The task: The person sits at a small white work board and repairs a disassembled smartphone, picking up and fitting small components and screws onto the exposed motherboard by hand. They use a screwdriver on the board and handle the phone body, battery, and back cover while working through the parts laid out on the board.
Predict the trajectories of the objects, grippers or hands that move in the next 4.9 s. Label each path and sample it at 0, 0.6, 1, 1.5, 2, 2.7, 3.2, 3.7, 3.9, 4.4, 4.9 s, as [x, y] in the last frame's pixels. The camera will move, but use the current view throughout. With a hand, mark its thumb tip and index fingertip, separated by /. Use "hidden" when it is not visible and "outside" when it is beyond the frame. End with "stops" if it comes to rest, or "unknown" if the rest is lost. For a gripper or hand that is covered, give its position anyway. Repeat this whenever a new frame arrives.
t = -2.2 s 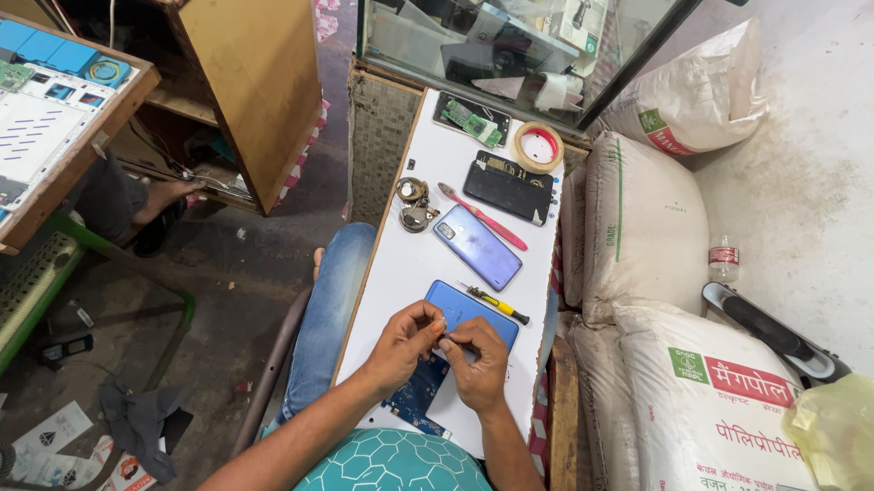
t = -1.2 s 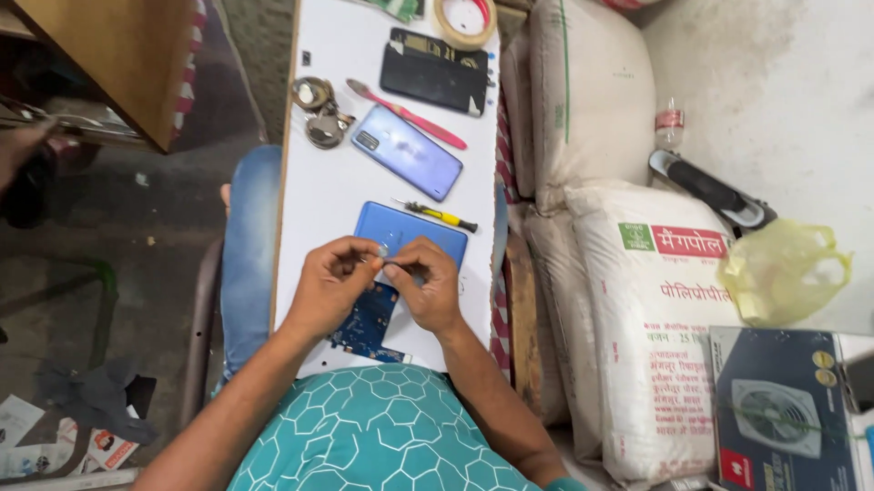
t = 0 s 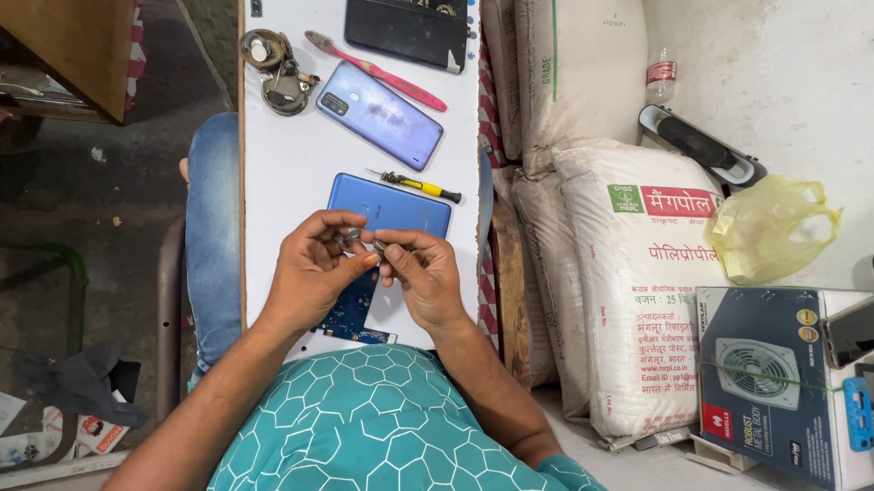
small flat grey metal piece: [366, 244] [373, 250] [375, 249] [372, 245] [370, 244] [375, 246] [376, 252] [377, 252] [372, 246] [363, 236] [353, 231]
left hand: [373, 258]/[367, 220] [368, 249]/[368, 239] [368, 255]/[375, 240] [365, 243]/[381, 242] [360, 237]/[374, 250] [370, 257]/[376, 252] [370, 260]/[377, 250] [366, 257]/[371, 246] [364, 253]/[366, 245] [357, 237]/[359, 232] [349, 235]/[346, 231]
right hand: [392, 249]/[380, 237] [386, 251]/[375, 242] [380, 259]/[382, 242] [377, 248]/[381, 234] [379, 249]/[378, 230] [380, 252]/[377, 235] [381, 257]/[377, 239] [384, 248]/[378, 238] [380, 242]/[372, 237] [377, 242]/[367, 225] [362, 239]/[366, 236]

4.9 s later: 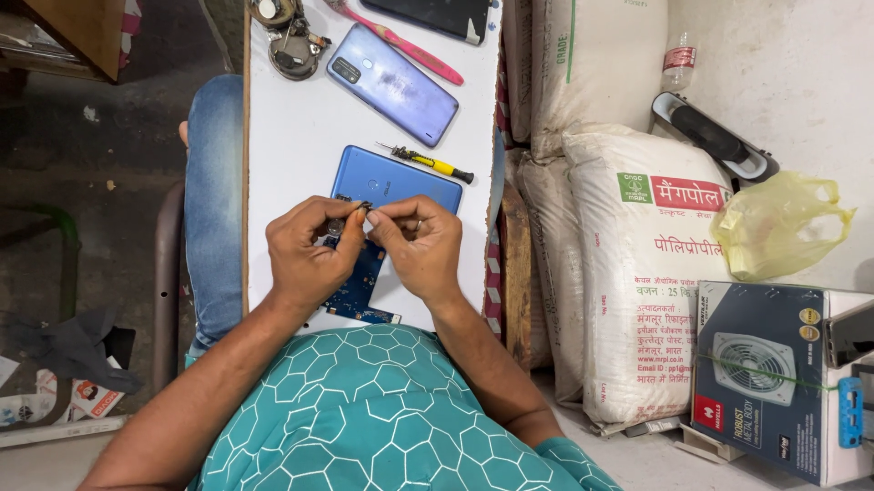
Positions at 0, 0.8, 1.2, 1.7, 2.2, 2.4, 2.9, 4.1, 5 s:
small flat grey metal piece: [365, 207] [352, 199] [343, 197] [339, 195] [315, 189] [316, 190] [318, 189] [343, 122] [342, 122]
small black oval speaker frame: hidden hidden hidden hidden [282, 207] [283, 207] [287, 204] hidden [319, 118]
left hand: [361, 211]/[357, 206] [345, 195]/[355, 200] [338, 191]/[345, 194] [333, 197]/[333, 192] [307, 194]/[300, 190] [305, 195]/[300, 192] [304, 197]/[298, 191] [319, 159]/[309, 133] [338, 235]/[335, 228]
right hand: [373, 215]/[377, 213] [383, 219]/[392, 213] [385, 218]/[389, 200] [393, 215]/[391, 209] [422, 171]/[418, 159] [408, 140]/[402, 131] [422, 139]/[411, 121] [374, 212]/[373, 205] [365, 227]/[362, 211]

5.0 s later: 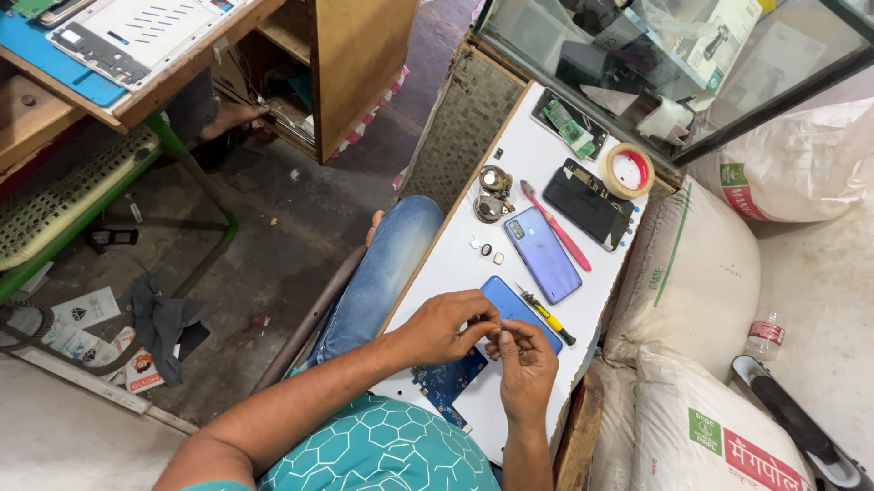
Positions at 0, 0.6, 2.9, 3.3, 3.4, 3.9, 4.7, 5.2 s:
black and yellow thick-handled screwdriver: hidden hidden hidden hidden [304, 1] [507, 249] [531, 305] [498, 330]
right hand: [502, 334]/[504, 322] [495, 337]/[502, 327] [469, 339]/[467, 326] [480, 317]/[483, 306] [476, 278]/[479, 268] [527, 249]/[516, 236] [522, 307]/[534, 284] [487, 339]/[501, 316]

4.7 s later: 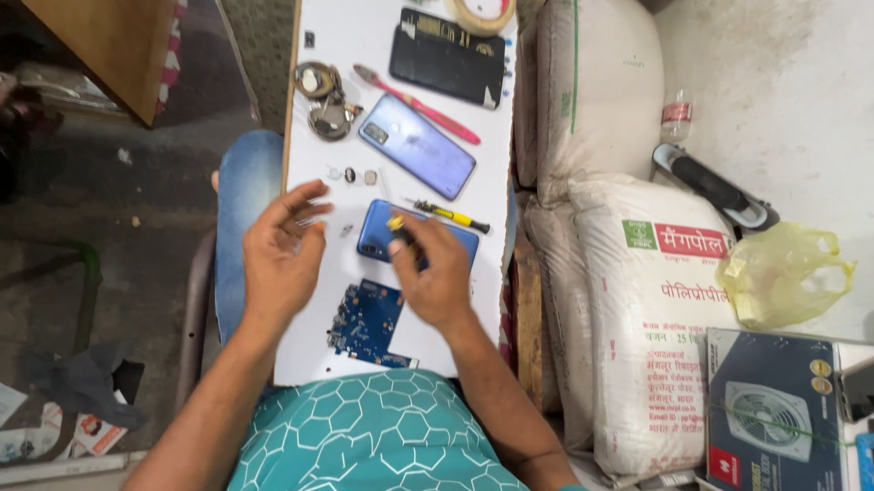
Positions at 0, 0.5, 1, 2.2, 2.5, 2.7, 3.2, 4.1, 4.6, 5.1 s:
black and yellow thick-handled screwdriver: [403, 236] [382, 275] [378, 284] [386, 290] [388, 290] [391, 292] [393, 293] [390, 291] [394, 289] [399, 285]
left hand: [326, 227]/[322, 185] [318, 256]/[328, 233] [319, 261]/[314, 237] [358, 279]/[367, 271] [362, 281]/[370, 267] [358, 281]/[364, 261] [366, 288]/[366, 261] [361, 284]/[362, 266] [368, 287]/[368, 268] [370, 292]/[371, 267]
right hand: [393, 242]/[395, 209] [375, 291]/[379, 258] [372, 298]/[372, 265] [389, 299]/[380, 271] [391, 294]/[379, 271] [396, 296]/[384, 277] [408, 285]/[385, 283] [395, 296]/[388, 280] [389, 305]/[391, 280] [408, 289]/[398, 276]

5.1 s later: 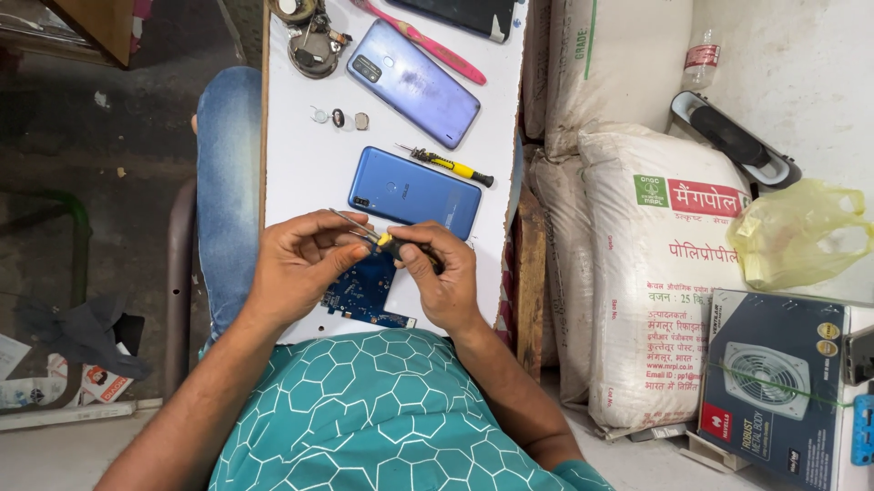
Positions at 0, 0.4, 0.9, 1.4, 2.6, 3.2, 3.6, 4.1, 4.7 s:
black and yellow thick-handled screwdriver: [393, 244] [384, 246] [388, 241] [388, 251] [460, 230] [432, 233] [441, 228] [440, 262] [457, 247]
small black oval speaker frame: [337, 117] [337, 117] [337, 117] [337, 117] [339, 122] [398, 231] [407, 236] [410, 238] [355, 225]
small thin silvery diaphragm: [320, 115] [320, 115] [320, 115] [320, 115] hidden [390, 230] [391, 233] [393, 239] [339, 219]
left hand: [362, 252]/[363, 224] [357, 235]/[362, 227] [360, 248]/[362, 225] [365, 255]/[369, 239] [339, 132]/[335, 105] [387, 237]/[385, 213] [379, 232]/[389, 221] [383, 258]/[388, 232] [338, 231]/[336, 212]
right hand: [403, 249]/[392, 235] [396, 260]/[386, 236] [414, 248]/[399, 231] [411, 256]/[397, 239] [458, 248]/[462, 209] [404, 231]/[412, 216] [420, 234]/[414, 227] [409, 253]/[420, 243] [444, 249]/[441, 231]

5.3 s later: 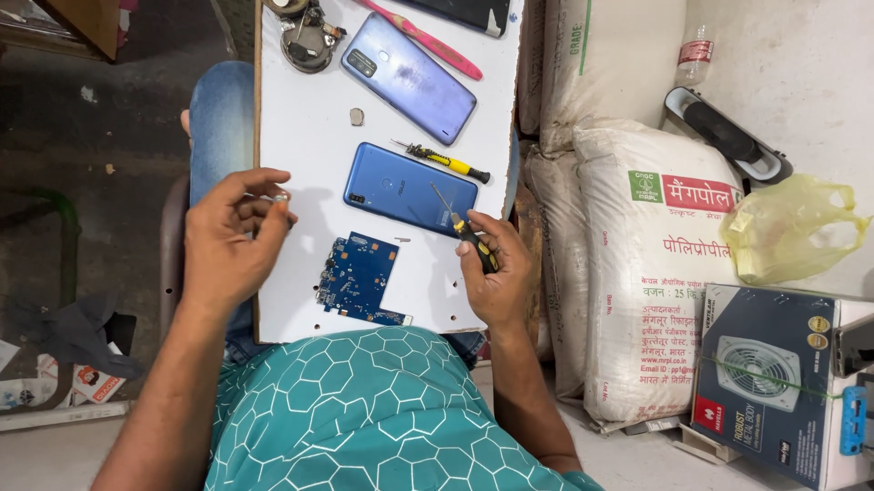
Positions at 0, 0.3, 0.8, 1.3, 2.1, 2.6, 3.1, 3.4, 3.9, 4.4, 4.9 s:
black and yellow thick-handled screwdriver: [466, 233] [461, 243] [383, 241] [375, 239] [351, 222] [350, 225] [360, 236] [414, 234] [423, 236] [424, 246] [416, 260]
small thin silvery diaphragm: [280, 196] [321, 199] [324, 201] [323, 197] [318, 189] [316, 183] [316, 193] [322, 197] hidden hidden hidden
left hand: [284, 203]/[284, 177] [324, 211]/[319, 177] [325, 215]/[316, 192] [316, 207]/[316, 190] [316, 198]/[321, 181] [317, 189]/[322, 174] [312, 201]/[316, 184] [321, 209]/[321, 195] [314, 211]/[308, 204] [358, 261]/[352, 258] [380, 286]/[382, 264]
right hand: [464, 244]/[471, 215] [450, 249]/[456, 219] [377, 251]/[373, 225] [367, 247]/[362, 220] [356, 237]/[347, 214] [351, 233]/[344, 209] [357, 242]/[352, 220] [404, 242]/[403, 216] [409, 245]/[410, 219] [392, 256]/[396, 240] [384, 276]/[387, 264]

